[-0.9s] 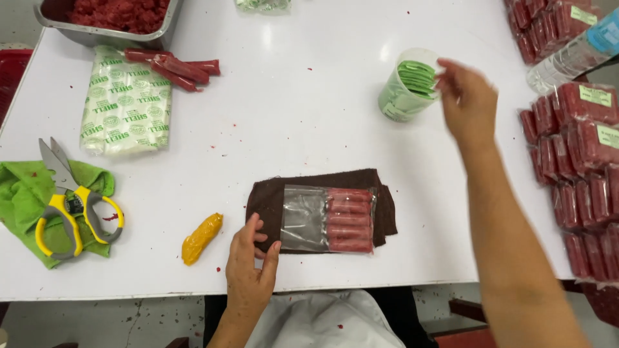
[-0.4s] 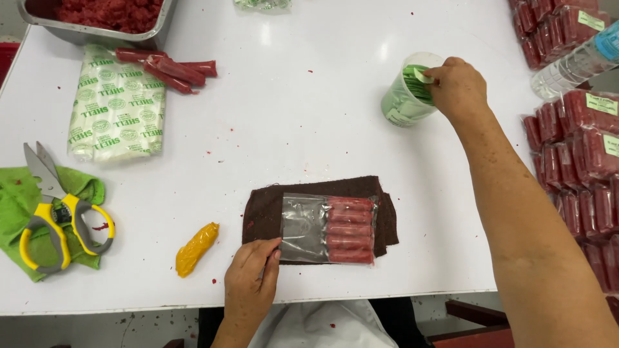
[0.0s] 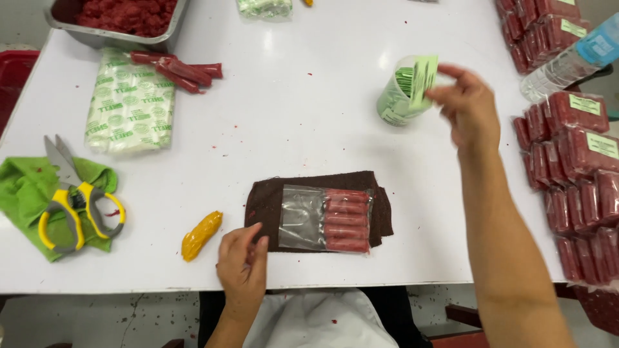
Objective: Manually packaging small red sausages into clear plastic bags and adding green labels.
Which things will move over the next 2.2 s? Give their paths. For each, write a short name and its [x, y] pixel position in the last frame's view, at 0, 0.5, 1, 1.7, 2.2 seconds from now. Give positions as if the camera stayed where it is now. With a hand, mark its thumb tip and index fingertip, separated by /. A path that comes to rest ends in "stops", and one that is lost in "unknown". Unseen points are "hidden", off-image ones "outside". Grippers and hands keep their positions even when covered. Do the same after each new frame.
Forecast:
clear plastic bag of red sausages: [326, 219] [326, 219] [336, 220] [333, 223] [355, 236]
green paper label: [423, 80] [270, 189] [329, 220] [345, 214] hidden
left hand: [264, 241]/[261, 227] [259, 193]/[258, 190] [318, 223]/[321, 220] [288, 223]/[294, 228] [337, 305]/[292, 208]
right hand: [426, 94]/[437, 69] [333, 267]/[350, 186] [343, 263]/[352, 183] [352, 186]/[345, 170] [372, 202]/[372, 203]

